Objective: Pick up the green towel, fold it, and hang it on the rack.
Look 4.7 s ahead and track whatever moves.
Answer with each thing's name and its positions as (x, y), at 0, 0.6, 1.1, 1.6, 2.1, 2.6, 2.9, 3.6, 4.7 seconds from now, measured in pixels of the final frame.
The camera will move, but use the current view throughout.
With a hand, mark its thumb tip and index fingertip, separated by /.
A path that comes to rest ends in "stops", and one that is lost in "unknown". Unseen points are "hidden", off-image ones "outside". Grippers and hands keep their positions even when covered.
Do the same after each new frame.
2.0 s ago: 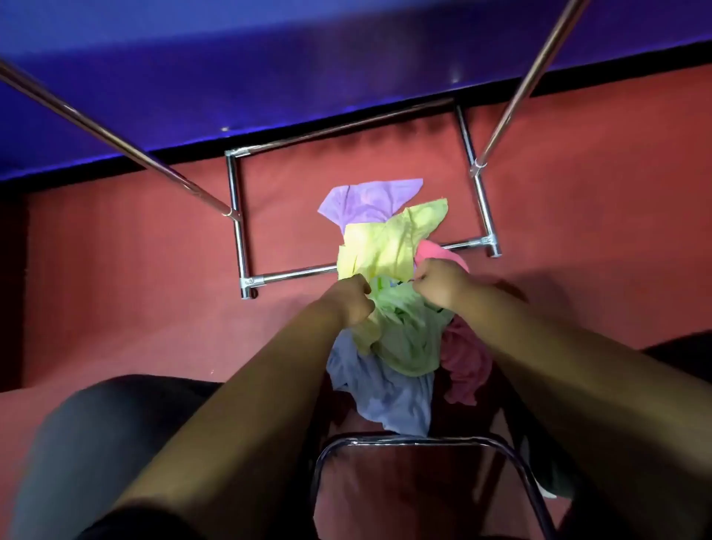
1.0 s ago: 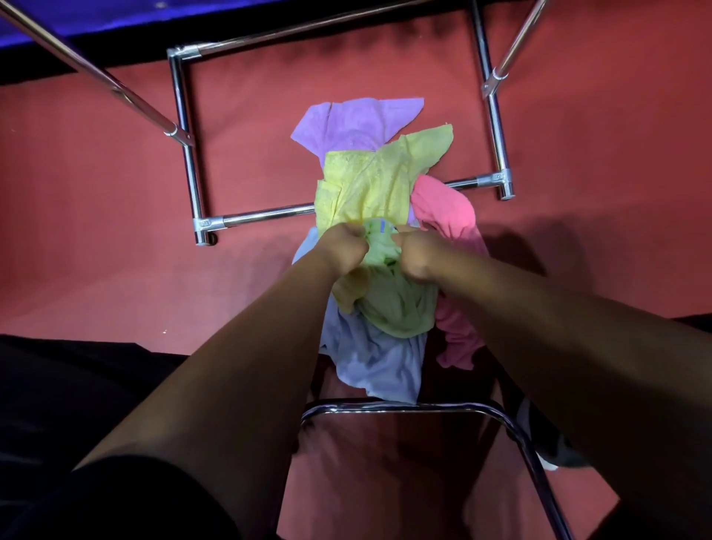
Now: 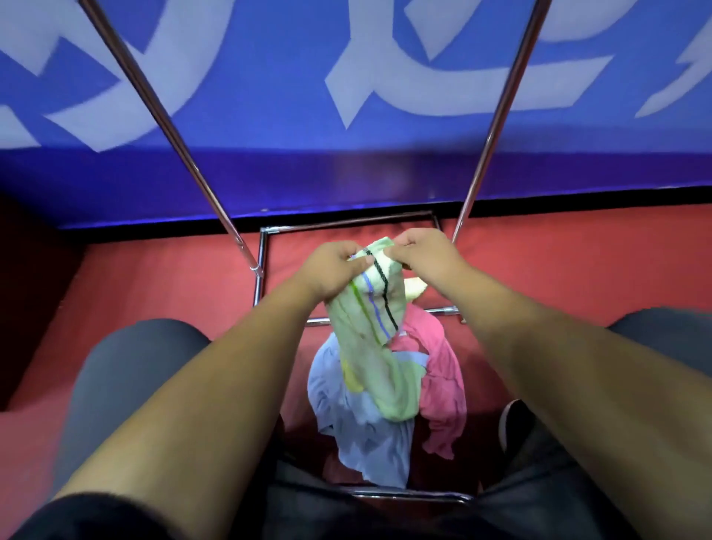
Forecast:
green striped towel: (376, 328) (449, 256) (493, 142) (385, 58) (331, 28) (341, 16) (346, 132) (371, 206) (374, 231)
left hand: (370, 260)/(365, 270) (393, 83)/(390, 82) outside outside outside outside outside (261, 135)/(258, 127) (363, 186)/(370, 170)
right hand: (390, 256)/(394, 259) (415, 82)/(431, 86) outside outside outside outside outside (380, 160)/(370, 160) (380, 176)/(383, 167)

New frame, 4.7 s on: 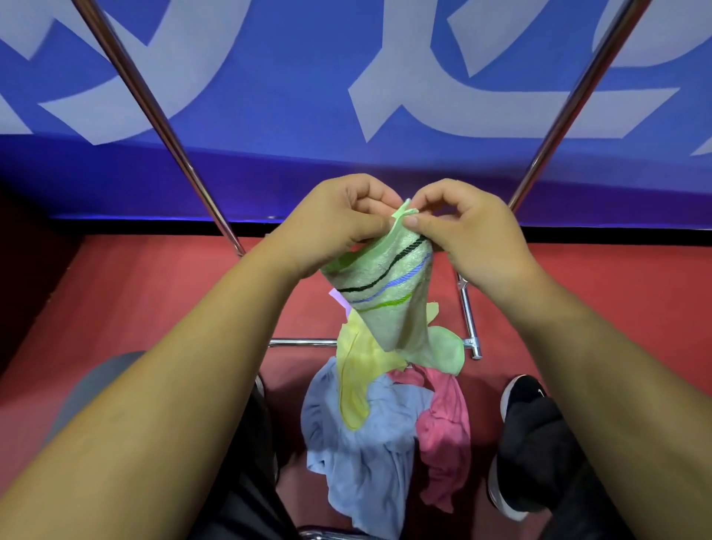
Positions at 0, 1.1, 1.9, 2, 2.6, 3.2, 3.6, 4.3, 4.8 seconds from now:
green striped towel: (395, 295) (416, 277) (422, 286) (425, 288) (431, 189) (459, 135) (425, 266) (405, 268) (409, 252)
left hand: (384, 230)/(395, 213) (364, 249)/(372, 256) (356, 220)/(361, 216) (354, 216)/(360, 216) outside outside outside (319, 119)/(323, 89) (344, 153)/(356, 152)
right hand: (407, 223)/(412, 213) (450, 195)/(448, 185) (489, 207)/(482, 204) (496, 206)/(491, 202) outside outside outside (537, 123)/(518, 116) (496, 165)/(487, 154)

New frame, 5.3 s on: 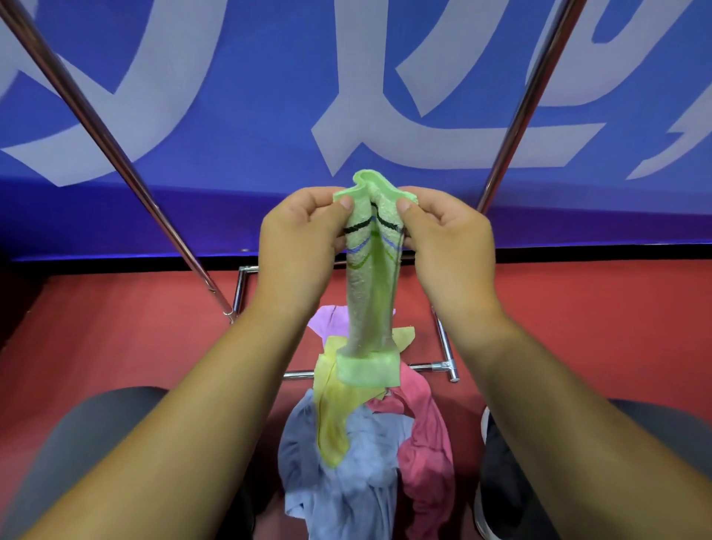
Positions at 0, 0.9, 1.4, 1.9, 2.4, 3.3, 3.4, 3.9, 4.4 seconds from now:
green striped towel: (370, 284) (377, 299) (374, 278) (382, 256) (364, 276) (422, 300) (426, 302) (390, 273) (362, 290)
left hand: (344, 207)/(353, 205) (376, 228)/(386, 209) (373, 212)/(364, 188) (387, 148)/(404, 138) (335, 127)/(352, 145) (404, 271)/(398, 275) (404, 276)/(397, 273) (375, 222)/(380, 208) (337, 222)/(343, 211)
right hand: (407, 206)/(395, 197) (395, 228)/(384, 207) (414, 201)/(395, 191) (444, 156)/(428, 161) (392, 242)/(385, 251) (435, 201)/(438, 217) (444, 196)/(449, 215) (420, 202)/(399, 218) (379, 233)/(379, 204)

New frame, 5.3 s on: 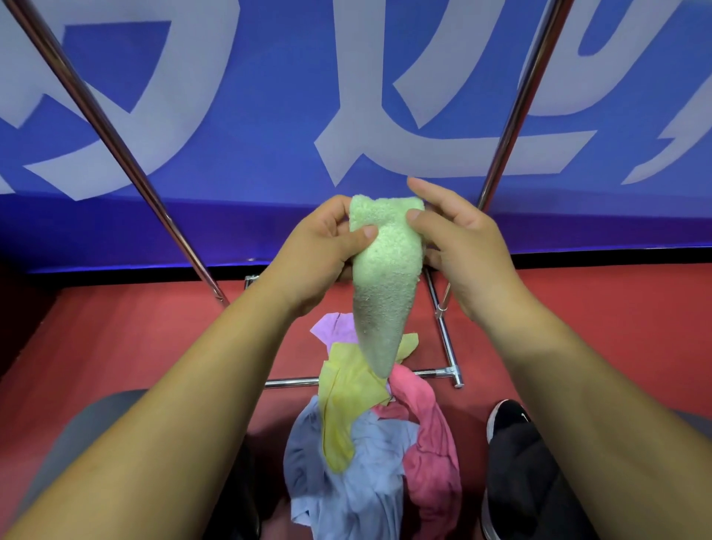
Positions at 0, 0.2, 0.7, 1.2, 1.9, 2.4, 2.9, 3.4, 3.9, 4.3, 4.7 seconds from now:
green striped towel: (385, 273) (368, 281) (360, 282) (403, 273) (380, 274) (363, 296) (332, 312) (183, 220) outside outside outside
left hand: (372, 233)/(373, 224) (361, 224)/(362, 214) (354, 227)/(351, 220) (399, 290)/(396, 275) (372, 241)/(364, 250) (330, 248)/(333, 249) (262, 207)/(253, 214) (36, 41)/(35, 31) outside outside outside
right hand: (409, 215)/(409, 182) (395, 232)/(387, 196) (389, 241)/(380, 229) (425, 231)/(417, 206) (421, 246)/(416, 239) (392, 272)/(401, 280) (358, 214)/(369, 218) (261, 16)/(287, 46) outside outside outside

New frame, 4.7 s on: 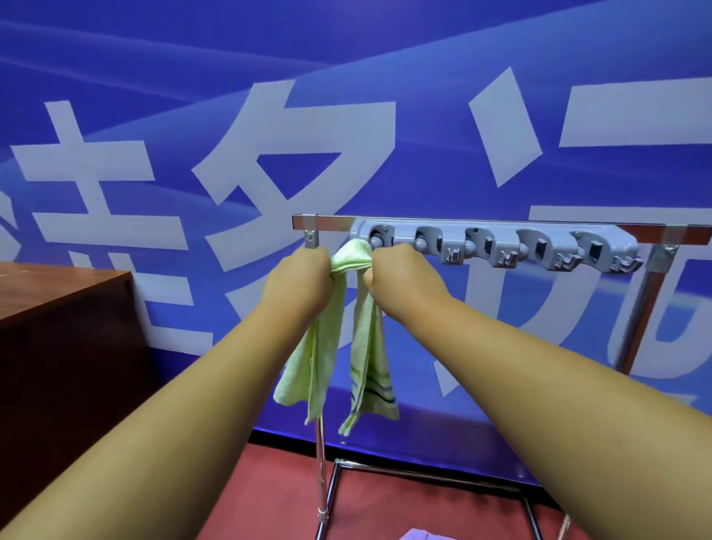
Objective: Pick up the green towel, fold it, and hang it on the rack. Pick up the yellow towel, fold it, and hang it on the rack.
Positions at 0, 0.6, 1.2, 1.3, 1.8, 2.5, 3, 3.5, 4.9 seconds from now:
green striped towel: (339, 328) (355, 340) (356, 312) (360, 311) (357, 315) (357, 321) (357, 320) (355, 318) (361, 379)
left hand: (316, 269)/(317, 272) (332, 252)/(331, 252) (341, 328)/(343, 331) (344, 344)/(344, 348) (344, 362)/(346, 359) (332, 374)/(335, 380) (353, 369)/(351, 386) (346, 390)/(347, 393) outside
right hand: (384, 268)/(387, 276) (388, 263)/(383, 264) (367, 327)/(374, 327) (376, 352)/(379, 356) (400, 369)/(403, 371) (387, 384)/(390, 399) (383, 396)/(394, 409) (373, 420)/(374, 413) outside

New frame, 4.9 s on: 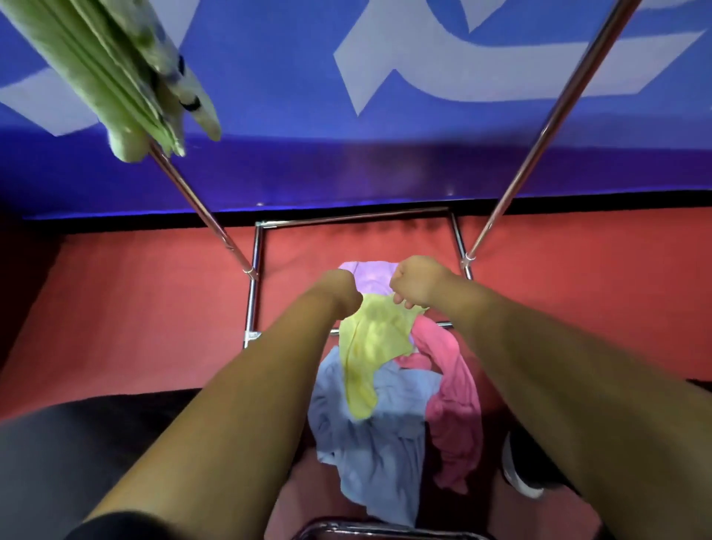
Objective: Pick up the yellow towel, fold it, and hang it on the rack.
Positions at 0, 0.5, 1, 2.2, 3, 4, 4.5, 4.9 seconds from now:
yellow towel: (373, 336) (373, 336) (381, 325) (371, 300) (364, 282) (384, 288) (393, 308) (396, 329)
right hand: (400, 286)/(397, 298) (402, 340)/(401, 345) (398, 351)/(398, 358) (404, 273)/(422, 282) (488, 211)/(497, 245) (494, 210)/(492, 218) (433, 213)/(424, 238) (420, 232)/(408, 248)

